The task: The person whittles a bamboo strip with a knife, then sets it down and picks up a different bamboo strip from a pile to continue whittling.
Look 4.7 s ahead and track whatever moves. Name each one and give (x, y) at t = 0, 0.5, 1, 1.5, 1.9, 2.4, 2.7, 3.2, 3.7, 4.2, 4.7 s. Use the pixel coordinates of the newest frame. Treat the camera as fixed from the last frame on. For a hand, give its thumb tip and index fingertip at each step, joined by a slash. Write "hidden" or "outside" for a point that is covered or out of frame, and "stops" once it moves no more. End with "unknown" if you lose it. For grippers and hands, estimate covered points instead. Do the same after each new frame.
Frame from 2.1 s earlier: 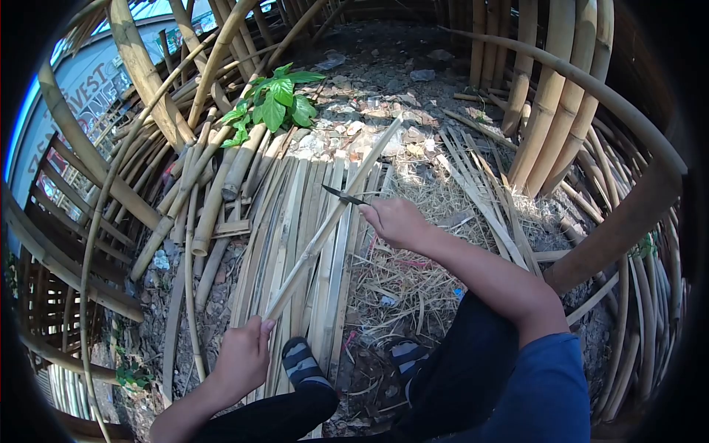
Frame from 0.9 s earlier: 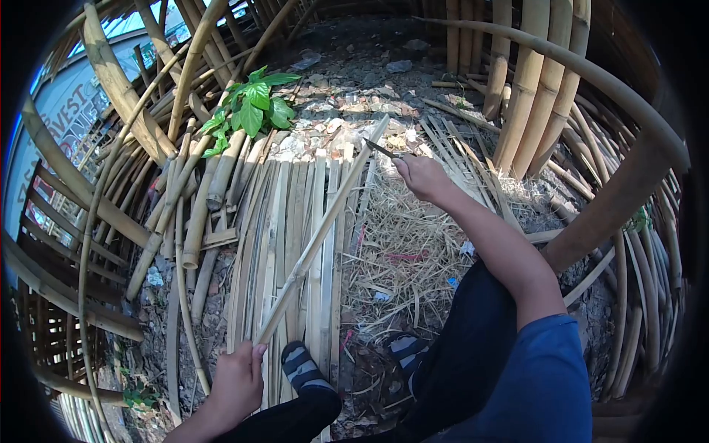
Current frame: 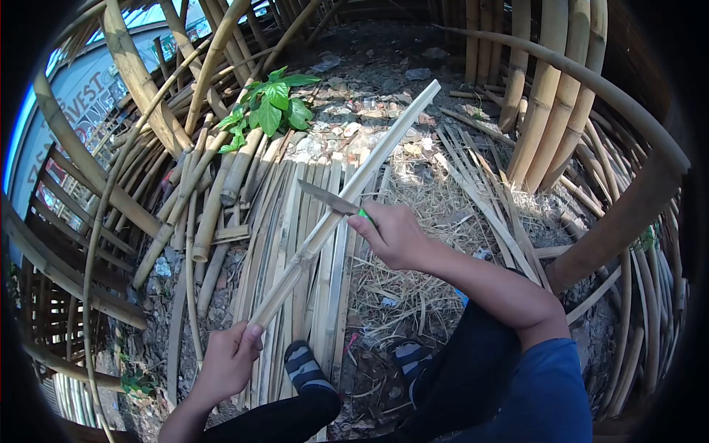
knife with green handle: (343, 206) (375, 183) (385, 184) (402, 180) (421, 170) (477, 159) (424, 146) (413, 149) (359, 166) (302, 262) (304, 260)
long pale bamboo strip: (322, 230) (334, 223) (333, 226) (335, 238) (342, 244) (354, 263) (318, 229) (334, 258) (306, 242) (303, 237) (304, 235)
left hand: (256, 324)/(254, 349) (268, 332)/(267, 358) (267, 333)/(267, 359) (270, 339)/(268, 363) (266, 350)/(268, 373) (267, 350)/(264, 372) (259, 320)/(263, 348) (282, 312)/(290, 324) (296, 268)/(304, 291) (285, 270)/(296, 283) (285, 272)/(297, 284)
right hand: (352, 220)/(372, 227) (385, 193)/(396, 203) (390, 193)/(405, 194) (406, 190)/(421, 189) (426, 177)/(439, 181) (476, 163)/(483, 178) (408, 152)/(414, 178) (389, 165)/(398, 184) (350, 187)/(358, 209) (304, 270)/(332, 252) (307, 264)/(342, 243)

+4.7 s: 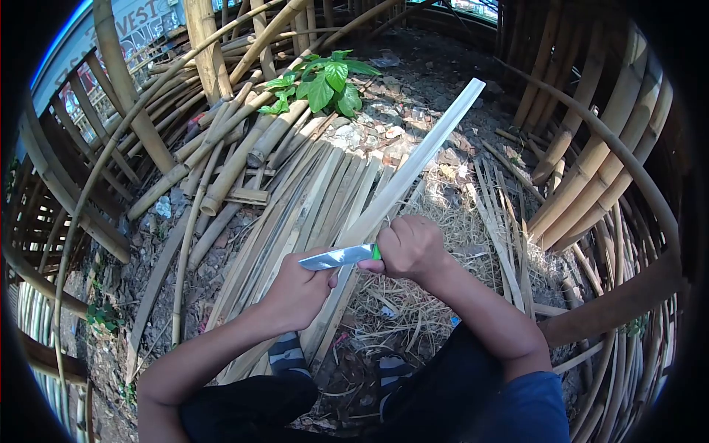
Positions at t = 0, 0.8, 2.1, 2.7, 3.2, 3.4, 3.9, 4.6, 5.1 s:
knife with green handle: (352, 255) (452, 166) (349, 246) (424, 167) (478, 156) (398, 184) (493, 186) (441, 172) (495, 155)
long pale bamboo strip: (360, 229) (363, 230) (353, 225) (335, 232) (330, 232) (341, 236) (329, 232) (339, 242) (318, 235)
left hand: (329, 262)/(336, 278) (320, 265)/(318, 299) (322, 256)/(313, 277) (301, 263)/(291, 286) (299, 263)/(290, 283) (306, 265)/(293, 284) (276, 264)/(266, 286) (294, 276)/(282, 300) (273, 265)/(265, 289)
right hand: (355, 261)/(397, 249) (455, 176)/(467, 187) (352, 253)/(387, 246) (425, 183)/(442, 193) (474, 163)/(470, 188) (409, 196)/(422, 210) (494, 184)/(492, 204) (446, 181)/(458, 192) (494, 165)/(492, 189)

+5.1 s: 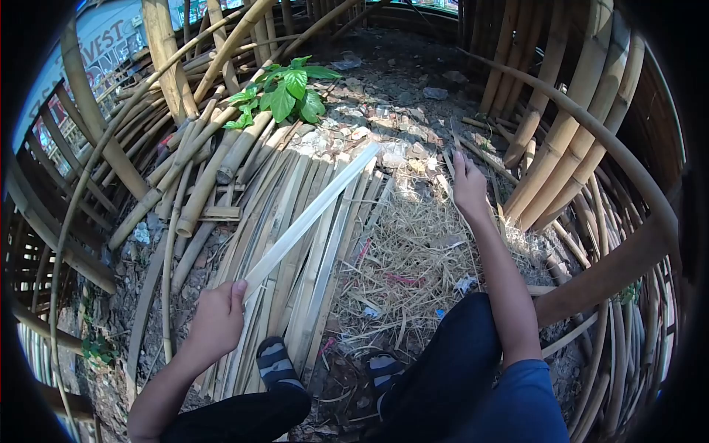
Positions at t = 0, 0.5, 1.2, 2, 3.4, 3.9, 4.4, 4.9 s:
knife with green handle: (456, 144) (282, 274) (276, 316) (270, 313) (277, 303) (333, 223) (274, 313) (317, 254)
long pale bamboo strip: (282, 246) (293, 252) (307, 278) (299, 269) (293, 272) (277, 266) (301, 276) (289, 274)
left hand: (242, 280)/(239, 304) (268, 281)/(267, 291) (281, 291)/(282, 322) (273, 290)/(276, 314) (263, 306)/(275, 308) (251, 301)/(259, 318) (270, 303)/(278, 320) (258, 305)/(266, 327)
right hand: (456, 154)/(457, 178) (291, 291)/(300, 312) (281, 321)/(312, 345) (277, 310)/(310, 342) (280, 302)/(310, 329) (340, 227)/(356, 262) (281, 315)/(315, 342) (324, 257)/(346, 287)

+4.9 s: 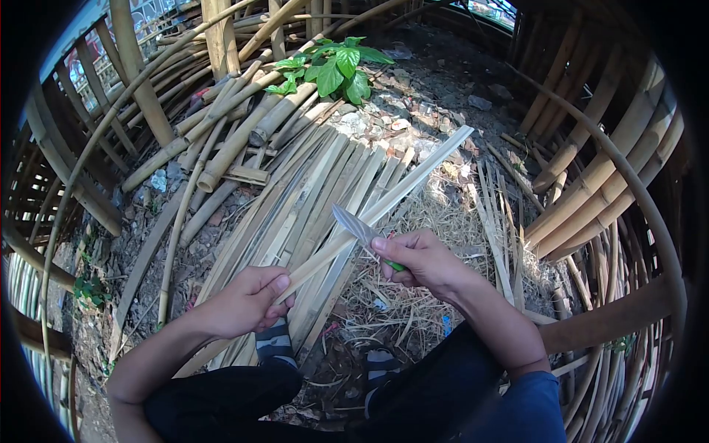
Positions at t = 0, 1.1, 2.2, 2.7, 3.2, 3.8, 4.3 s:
knife with green handle: (366, 236) (479, 168) (344, 229) (330, 239) (383, 202) (349, 233) (367, 220)
long pale bamboo strip: (329, 251) (357, 264) (337, 234) (344, 233) (331, 228) (339, 227) (333, 230)
left hand: (288, 279)/(291, 303) (315, 288)/(323, 303) (301, 267)/(291, 272) (294, 274)/(290, 271) (273, 276)/(276, 270) (281, 275)/(285, 268) (282, 271)/(280, 270)
right hand: (375, 241)/(387, 276) (453, 168)/(451, 194) (353, 239)/(377, 240) (346, 245)/(368, 257) (385, 216)/(406, 228) (354, 246)/(379, 247) (371, 231)/(397, 231)

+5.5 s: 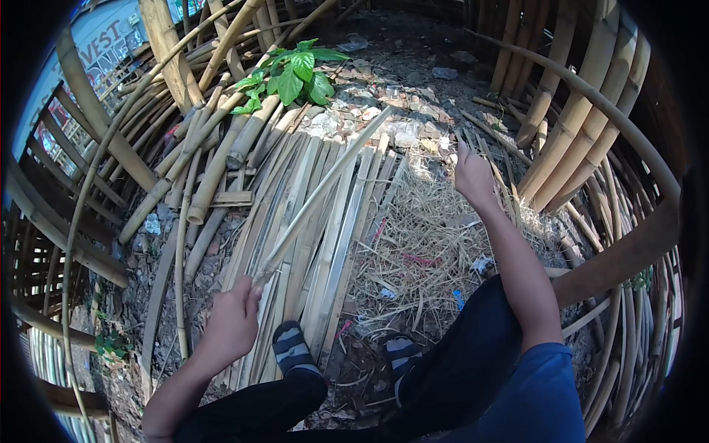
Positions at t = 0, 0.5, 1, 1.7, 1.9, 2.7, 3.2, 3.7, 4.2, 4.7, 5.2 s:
knife with green handle: (460, 141) (317, 229) (356, 200) (431, 156) (473, 151) (327, 244) (398, 153) (318, 251) (379, 174) (416, 153) (379, 157)
long pale bamboo strip: (295, 225) (313, 235) (318, 235) (332, 254) (309, 237) (328, 232) (318, 240) (325, 237) (322, 238) (320, 243) (307, 238)
left hand: (254, 289)/(247, 299) (280, 286)/(271, 296) (284, 293)/(274, 300) (285, 315)/(275, 320) (270, 303)/(258, 313) (287, 290)/(280, 312) (272, 293)/(266, 316) (285, 292)/(278, 314) (278, 296)/(273, 318) (276, 299)/(271, 321) (265, 290)/(264, 313)
right hand: (461, 145)/(464, 164) (326, 241)/(353, 238) (362, 210)/(387, 210) (436, 162)/(448, 178) (475, 154)/(479, 175) (330, 253)/(364, 245) (401, 165)/(416, 179) (325, 262)/(358, 254) (390, 183)/(406, 198) (426, 156)/(438, 172) (391, 174)/(402, 190)

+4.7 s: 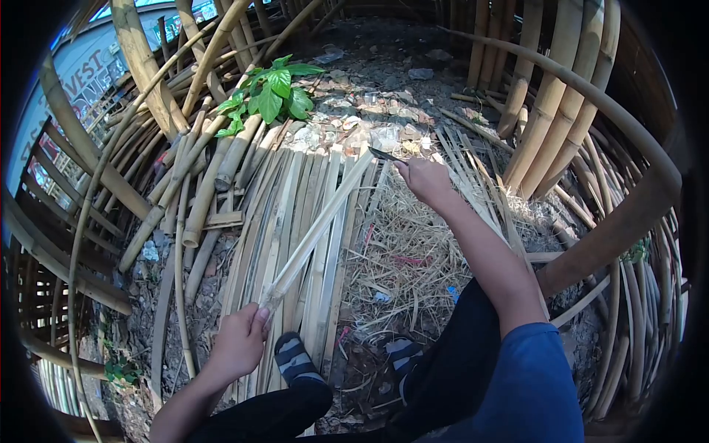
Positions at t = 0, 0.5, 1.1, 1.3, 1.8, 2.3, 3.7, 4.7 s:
knife with green handle: (390, 157) (346, 166) (410, 159) (417, 164) (481, 160) (475, 177) (540, 328) (544, 304)
long pale bamboo strip: (301, 253) (291, 249) (308, 255) (312, 254) (297, 250) (329, 240) (514, 242) (518, 272)
left hand: (265, 308)/(263, 330) (255, 301)/(256, 322) (270, 313)/(268, 335) (277, 313)/(274, 335) (263, 315)/(264, 336) (297, 343)/(287, 363) (573, 298)/(578, 259) (262, 324)/(243, 302)
right hand: (399, 159)/(414, 173) (358, 181)/(373, 194) (416, 165)/(431, 176) (421, 172)/(438, 179) (488, 166)/(498, 182) (484, 190)/(495, 190) (530, 334)/(538, 343) (538, 302)/(541, 315)

